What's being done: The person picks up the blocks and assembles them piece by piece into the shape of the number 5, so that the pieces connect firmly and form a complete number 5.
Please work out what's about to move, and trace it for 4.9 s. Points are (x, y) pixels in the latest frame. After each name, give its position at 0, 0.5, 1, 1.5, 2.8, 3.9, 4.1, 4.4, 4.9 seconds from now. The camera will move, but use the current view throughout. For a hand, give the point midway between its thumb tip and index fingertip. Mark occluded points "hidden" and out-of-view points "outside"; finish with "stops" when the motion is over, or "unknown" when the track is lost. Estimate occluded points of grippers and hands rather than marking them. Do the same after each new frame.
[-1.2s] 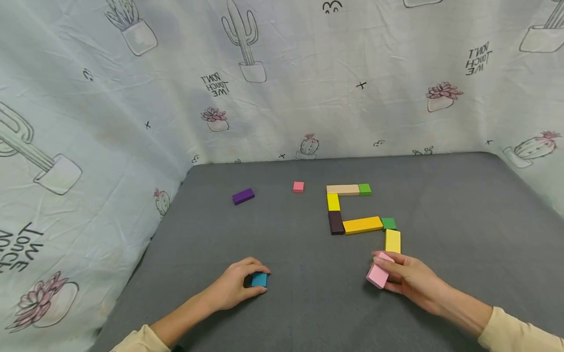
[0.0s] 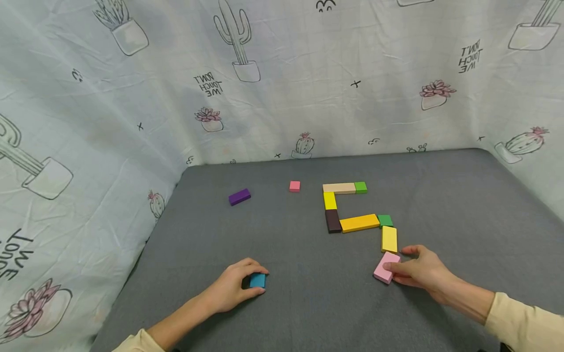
right hand: (395, 261) (395, 258) (395, 259) (396, 238) (325, 171) (267, 176) (260, 180) (252, 182) (243, 182)

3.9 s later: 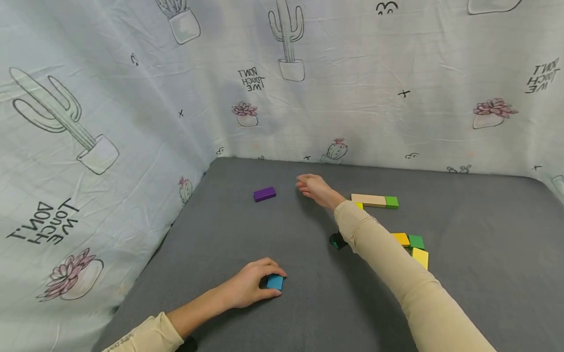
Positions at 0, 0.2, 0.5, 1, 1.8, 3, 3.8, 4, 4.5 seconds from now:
purple rectangular block: (264, 195) (264, 195) (264, 195) (264, 195) (264, 196) (271, 189) (305, 199) (317, 208) (338, 234)
right hand: (296, 177) (288, 180) (279, 181) (270, 180) (261, 191) (266, 191) (299, 201) (310, 209) (332, 237)

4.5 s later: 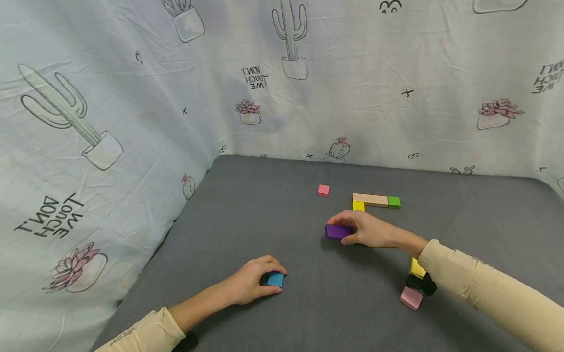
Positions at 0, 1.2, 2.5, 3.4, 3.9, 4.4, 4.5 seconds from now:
purple rectangular block: (338, 233) (381, 304) (384, 305) stops
right hand: (333, 235) (373, 310) (376, 309) (355, 192) (341, 174) (329, 167) (327, 166)

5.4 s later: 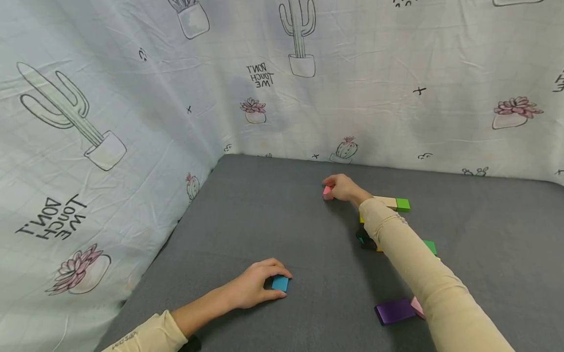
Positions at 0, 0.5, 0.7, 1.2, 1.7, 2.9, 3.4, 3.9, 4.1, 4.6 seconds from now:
small pink square block: (328, 192) (327, 187) (331, 182) (351, 184) (363, 208) (363, 301) (367, 306) stops
small blue block: (280, 284) (281, 283) (282, 284) (280, 284) (280, 285) (281, 285) (281, 284) (323, 292) (337, 295) hidden
left hand: (287, 290) (289, 290) (289, 290) (288, 291) (288, 292) (287, 291) (289, 291) (332, 299) (345, 301) unknown
right hand: (322, 189) (324, 186) (327, 181) (347, 185) (359, 210) (356, 306) (361, 313) stops

